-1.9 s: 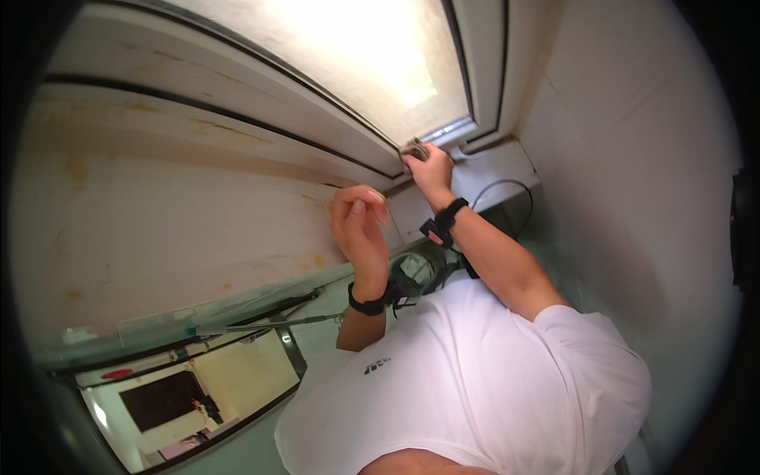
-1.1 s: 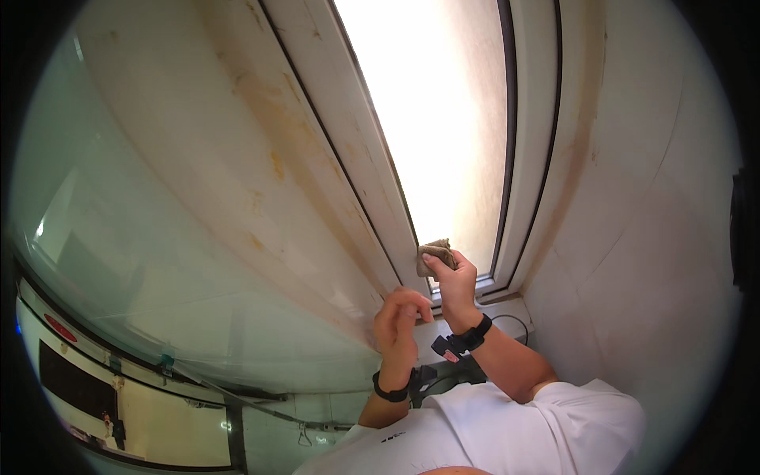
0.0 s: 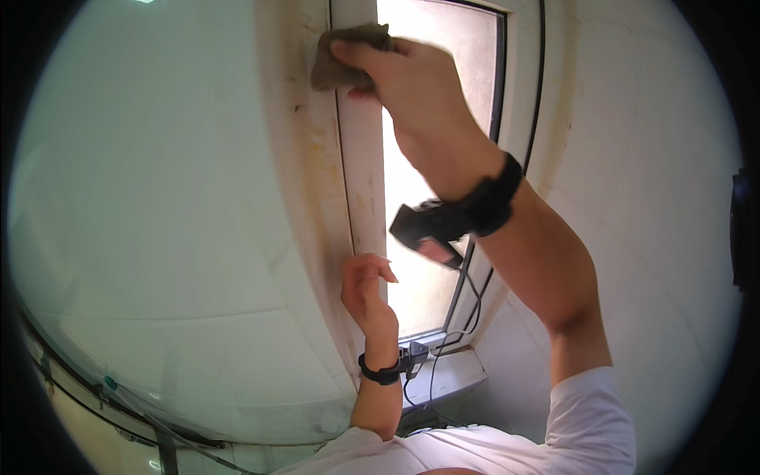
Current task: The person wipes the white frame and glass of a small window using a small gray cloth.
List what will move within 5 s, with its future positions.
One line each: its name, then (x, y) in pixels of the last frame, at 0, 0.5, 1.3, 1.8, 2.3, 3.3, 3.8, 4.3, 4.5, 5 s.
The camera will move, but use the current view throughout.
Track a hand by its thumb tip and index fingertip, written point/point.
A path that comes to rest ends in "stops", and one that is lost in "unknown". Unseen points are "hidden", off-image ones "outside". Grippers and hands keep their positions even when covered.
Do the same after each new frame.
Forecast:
small gray cloth: (347, 57) (437, 2) (414, 204) (389, 150) (383, 15) (411, 83) (503, 60) (483, 143) (490, 27) (495, 45)
left hand: (372, 262)/(382, 260) (394, 266)/(405, 266) (342, 282)/(354, 279) (353, 281)/(362, 280) (384, 166)/(399, 172) (326, 201)/(347, 199) (336, 200)/(353, 201) (329, 204)/(349, 205) (335, 209)/(352, 211) (347, 208)/(359, 215)
right hand: (352, 32)/(358, 40) outside (404, 201)/(412, 183) (409, 158)/(395, 142) (393, 30)/(391, 9) (434, 83)/(432, 64) (469, 84)/(463, 69) (495, 137)/(490, 124) (505, 54)/(495, 38) (506, 53)/(496, 34)

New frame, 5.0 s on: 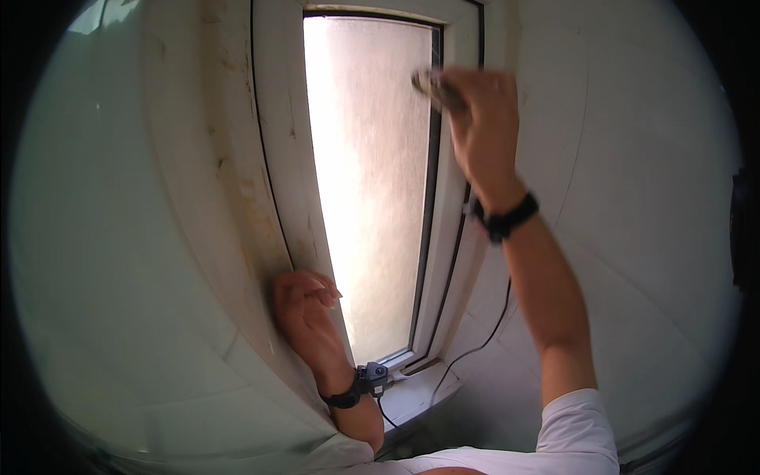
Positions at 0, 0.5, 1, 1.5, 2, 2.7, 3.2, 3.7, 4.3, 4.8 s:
small gray cloth: (436, 89) (435, 192) (423, 290) (419, 124) (420, 270) (416, 317) (417, 291) (418, 249) (362, 272) outside
left hand: (299, 287)/(312, 291) (308, 281)/(319, 276) (303, 276)/(311, 271) (288, 317)/(304, 318) (307, 320)/(324, 322) (289, 315)/(309, 318) (301, 323)/(314, 320) (300, 320)/(318, 319) (300, 326)/(318, 324) (298, 327)/(314, 330)
right hand: (447, 95)/(437, 78) (446, 186)/(443, 174) (432, 287)/(424, 273) (434, 146)/(427, 128) (430, 271)/(422, 256) (424, 321)/(419, 308) outside (426, 243)/(424, 230) (372, 284)/(356, 271) outside

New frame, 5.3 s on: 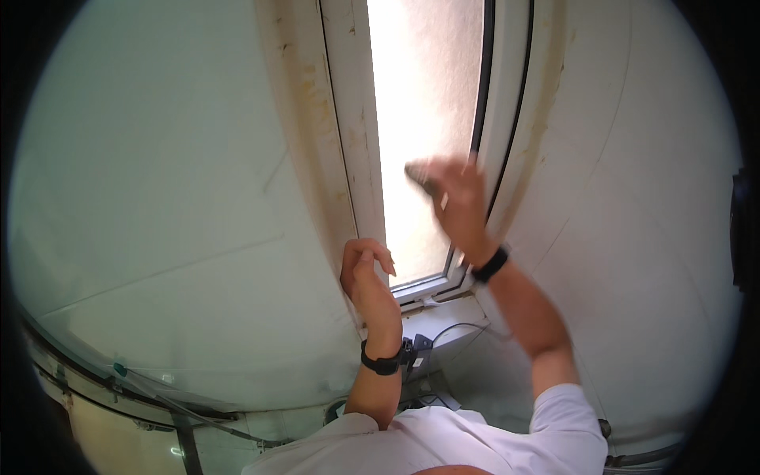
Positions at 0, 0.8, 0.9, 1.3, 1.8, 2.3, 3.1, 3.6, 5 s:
small gray cloth: (423, 178) (424, 228) (456, 165) (422, 234) (417, 190) (439, 250) (466, 224) (446, 268) (451, 264)
left hand: (369, 253)/(381, 254) (384, 264)/(385, 253) (380, 271)/(377, 256) (393, 288)/(382, 266) (394, 298)/(401, 297) (393, 306)/(401, 308) (397, 312)/(404, 314) stops
right hand: (431, 176)/(420, 170) (435, 227)/(425, 218) (459, 173)/(454, 162) (428, 239)/(422, 232) (416, 183)/(411, 171) (443, 257)/(441, 246) (461, 226)/(464, 214) (450, 271)/(448, 261) (418, 279)/(423, 271)

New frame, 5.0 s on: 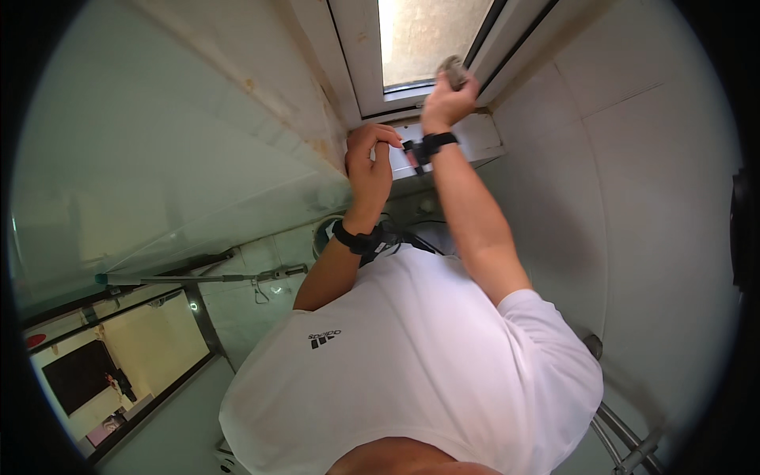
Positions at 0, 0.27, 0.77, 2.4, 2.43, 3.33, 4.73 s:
small gray cloth: (452, 72) (419, 72) (402, 87) (446, 79) (442, 77) (415, 79) (475, 132)
left hand: (375, 131)/(384, 137) (370, 135)/(381, 141) (369, 131)/(378, 136) (375, 141)/(384, 146) (375, 140)/(384, 144) (385, 134)/(395, 136) (411, 71)/(428, 77)
right hand: (407, 84)/(415, 76) (410, 82)/(420, 72) (400, 93)/(401, 81) (431, 79)/(438, 73) (432, 76)/(440, 71) (417, 86)/(418, 72) (466, 134)/(473, 135)

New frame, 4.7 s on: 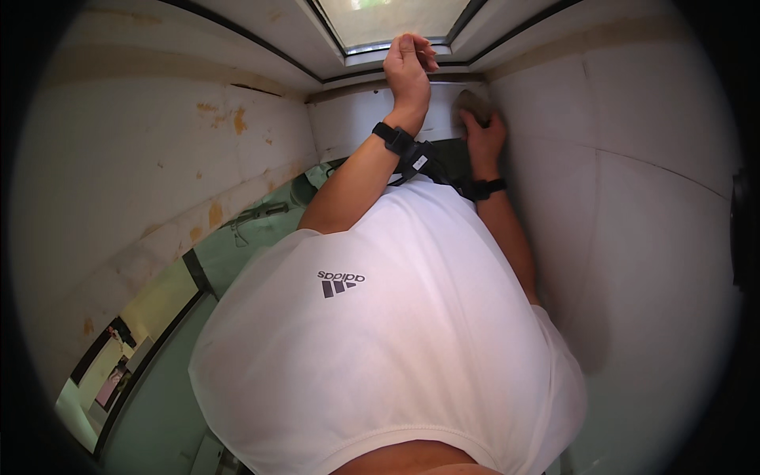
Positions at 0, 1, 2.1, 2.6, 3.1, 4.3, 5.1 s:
left hand: (403, 33)/(424, 42) (402, 31)/(425, 42) (403, 29)/(425, 37) (405, 31)/(425, 37) (406, 33)/(424, 37) (419, 36)/(434, 37) (440, 51)/(443, 66)

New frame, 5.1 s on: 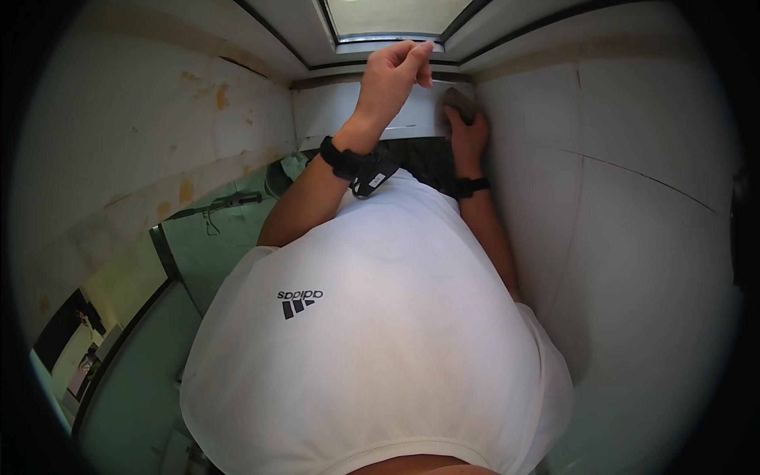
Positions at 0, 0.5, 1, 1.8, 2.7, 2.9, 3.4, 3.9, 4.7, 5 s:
small gray cloth: (458, 104) (469, 107) (461, 93) (418, 46) (406, 60) (365, 56) (384, 57) (360, 46) hidden hidden
left hand: (429, 48)/(431, 65) (418, 77)/(421, 91) (384, 128)/(382, 137) (310, 146)/(308, 149) (288, 410)/(279, 439) (292, 425)/(278, 458) (279, 427)/(267, 459) (325, 158)/(312, 161) (347, 152)/(331, 161) (331, 147)/(315, 158)
right hand: (446, 106)/(455, 107) (460, 107)/(467, 105) (454, 94)/(462, 91) (409, 49)/(416, 44) (399, 58)/(406, 56) (359, 59)/(373, 54) (376, 55)/(389, 53) (364, 39)/(362, 37) unknown

